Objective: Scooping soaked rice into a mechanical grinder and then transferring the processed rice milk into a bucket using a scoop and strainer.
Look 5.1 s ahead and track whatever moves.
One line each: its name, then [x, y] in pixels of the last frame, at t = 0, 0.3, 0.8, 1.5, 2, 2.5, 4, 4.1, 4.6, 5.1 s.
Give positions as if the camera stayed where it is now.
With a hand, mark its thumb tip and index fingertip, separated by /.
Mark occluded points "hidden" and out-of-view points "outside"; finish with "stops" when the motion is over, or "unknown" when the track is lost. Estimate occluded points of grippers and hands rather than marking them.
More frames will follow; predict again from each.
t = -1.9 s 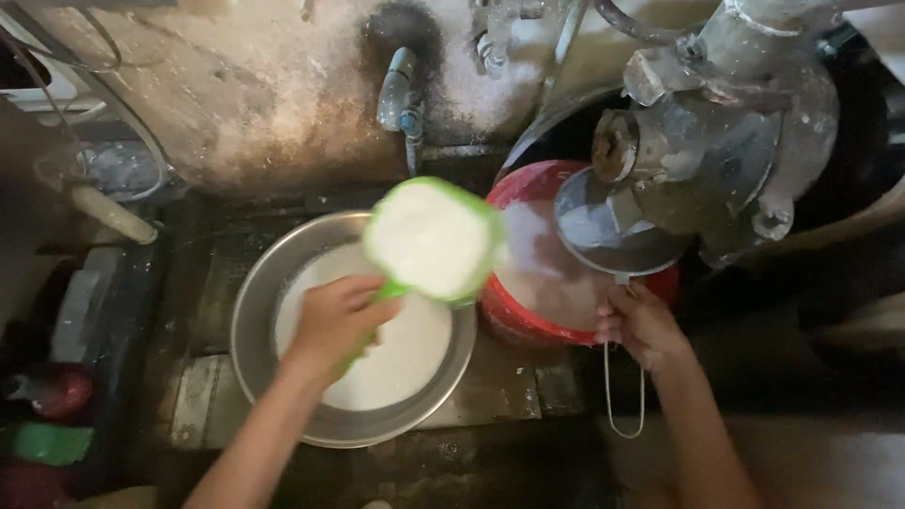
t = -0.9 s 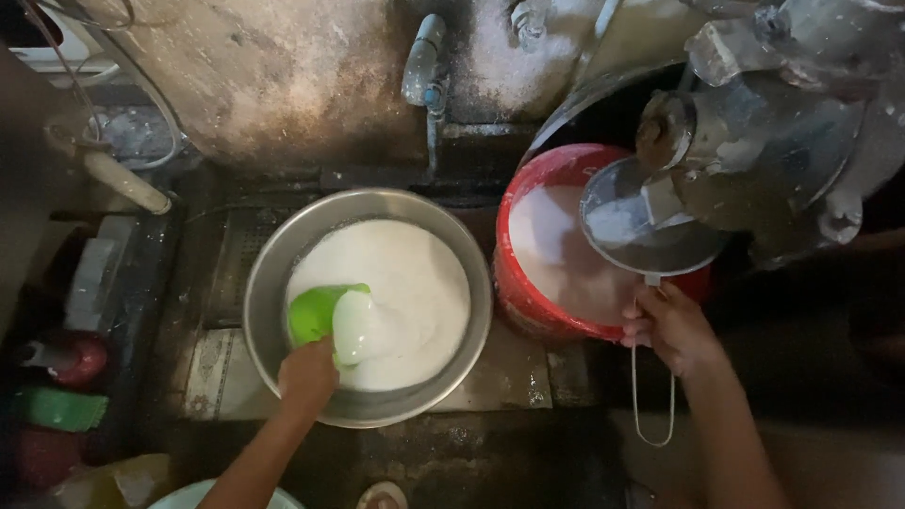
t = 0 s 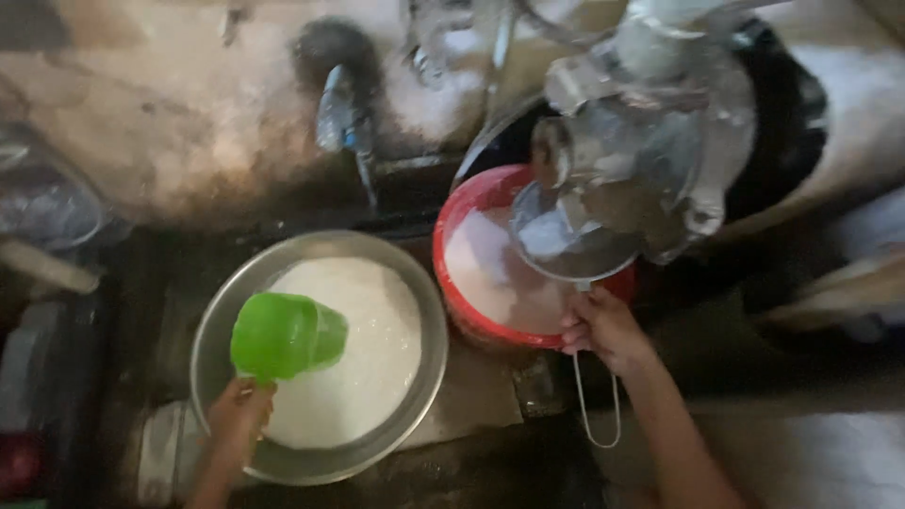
green plastic scoop: [287, 336] [427, 268] [504, 266] [506, 244] [536, 257] [517, 266] [334, 363] stops
metal mesh strainer with wire handle: [573, 242] [579, 242] [596, 238] [595, 243] [616, 245] [609, 242] [585, 230] [585, 228] [573, 222] [571, 228]
left hand: [274, 385]/[270, 390] [390, 324]/[382, 304] [465, 298]/[465, 296] [515, 294]/[517, 290] [522, 275]/[509, 285] [485, 302]/[475, 296] [458, 149]/[457, 138] [559, 37]/[530, 62] [582, 39]/[589, 59] [588, 27]/[581, 63]
right hand: [568, 297]/[568, 302] [577, 294]/[575, 297] [588, 283]/[581, 291] [591, 293]/[585, 298] [600, 285]/[591, 288] [595, 282]/[589, 287] [572, 286]/[562, 290] [570, 288]/[561, 289] [562, 282]/[557, 291] [533, 274]/[529, 281]

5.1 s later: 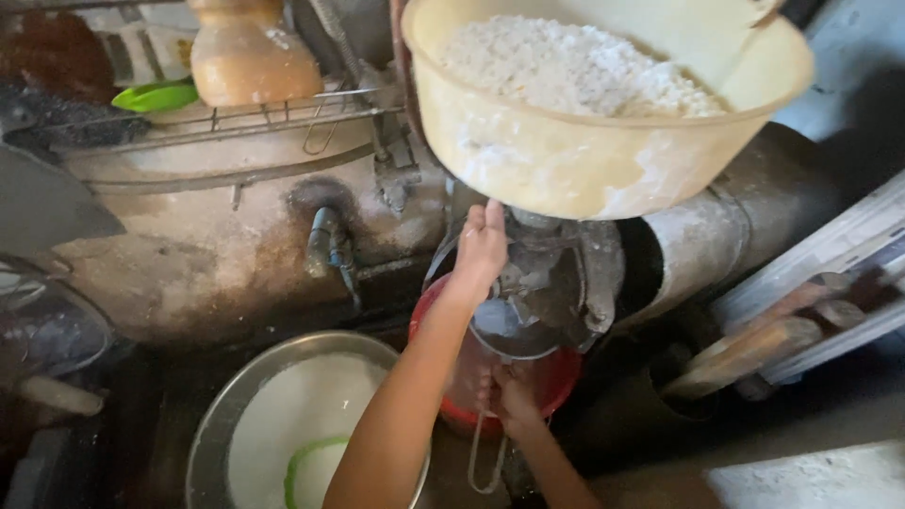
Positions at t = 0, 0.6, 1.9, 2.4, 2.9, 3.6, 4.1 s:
left hand: [489, 203]/[494, 216] [479, 221]/[478, 222] [503, 234]/[502, 226] [493, 268]/[500, 267] outside/[452, 29] [471, 174]/[450, 194] [499, 117]/[477, 144]
right hand: [491, 365]/[488, 371] [466, 357]/[468, 357] [782, 300]/[792, 270] [743, 171]/[713, 151] [858, 68]/[859, 54] outside unknown

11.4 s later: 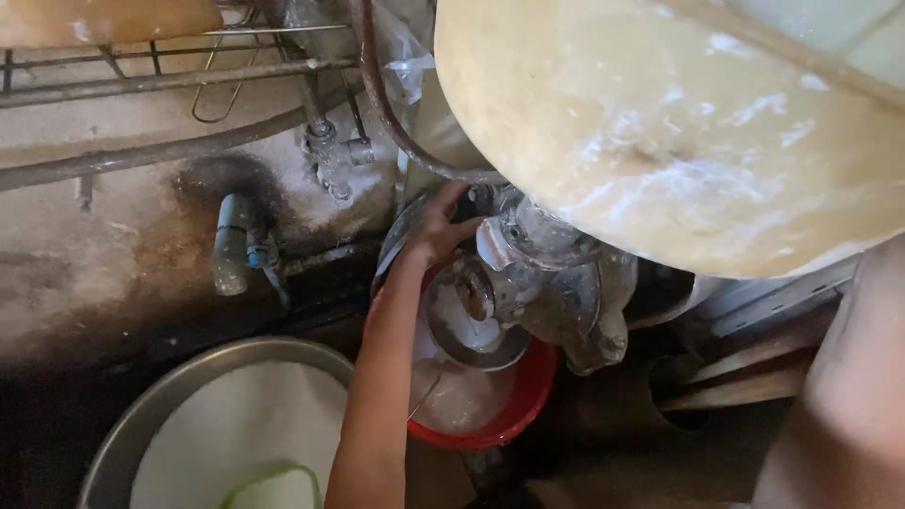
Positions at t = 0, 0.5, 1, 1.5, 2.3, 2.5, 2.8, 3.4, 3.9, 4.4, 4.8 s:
left hand: [489, 224]/[476, 184] [485, 222]/[473, 183] [487, 221]/[468, 180] [483, 214]/[471, 181] [479, 215]/[469, 191] [480, 217]/[469, 195] [478, 212]/[466, 197] [488, 191]/[480, 226] [477, 178]/[476, 202] [442, 185]/[470, 189] [419, 242]/[437, 236]

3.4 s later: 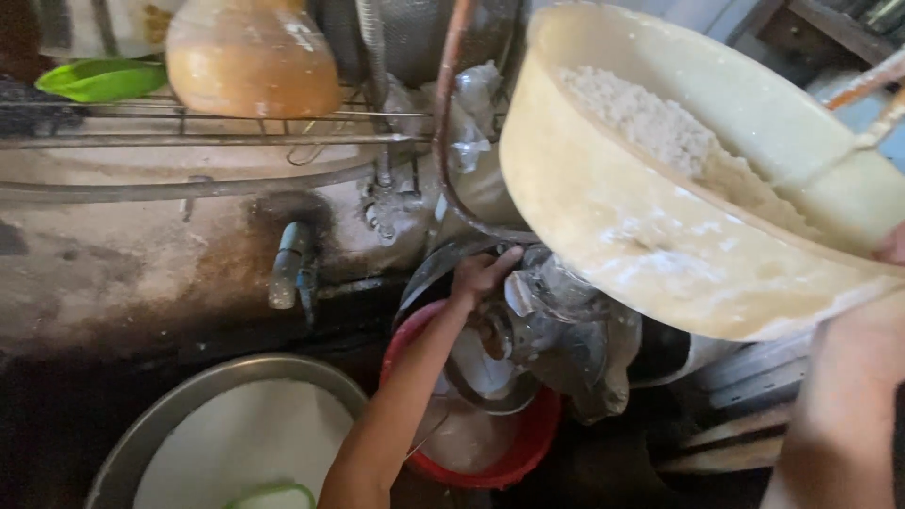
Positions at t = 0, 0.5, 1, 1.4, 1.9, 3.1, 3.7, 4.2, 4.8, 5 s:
left hand: [516, 251]/[505, 280] [506, 238]/[501, 258] [477, 240]/[499, 247] [456, 288]/[467, 284] [474, 288]/[479, 279] [474, 318]/[470, 291] [467, 318]/[469, 290] [449, 311]/[473, 293] [415, 336]/[390, 317] [421, 340]/[396, 316]
right hand: [895, 231]/[888, 255] [882, 235]/[892, 269] outside/[891, 244] outside [512, 440]/[512, 426] [499, 429]/[489, 442] [496, 431]/[493, 450] [493, 420]/[490, 441] [485, 417]/[474, 431] [489, 421]/[483, 437]

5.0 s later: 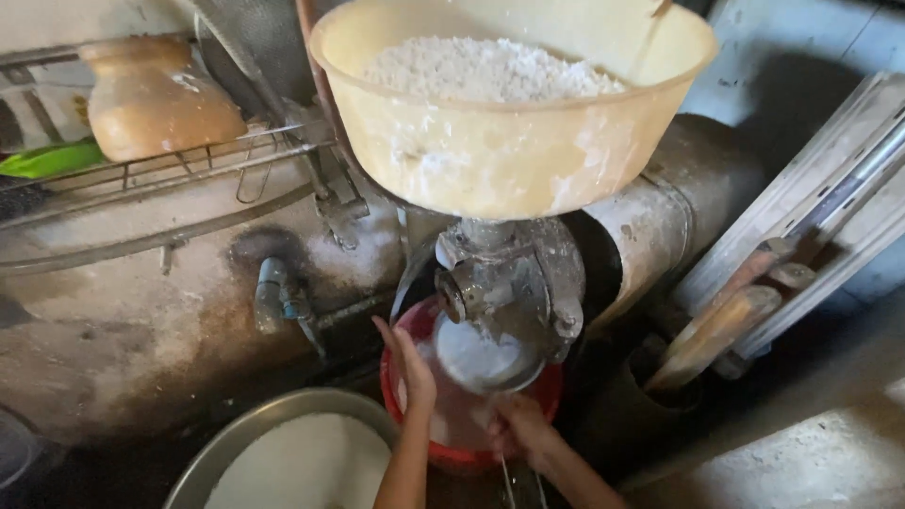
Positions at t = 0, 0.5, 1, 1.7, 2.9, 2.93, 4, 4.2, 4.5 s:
right hand: [489, 398]/[486, 415] [485, 405]/[482, 425] [490, 403]/[482, 425] [481, 417]/[479, 430] [483, 412]/[477, 434] [480, 416]/[474, 438] [487, 409]/[475, 427] [488, 408]/[482, 429] [482, 420]/[488, 444]

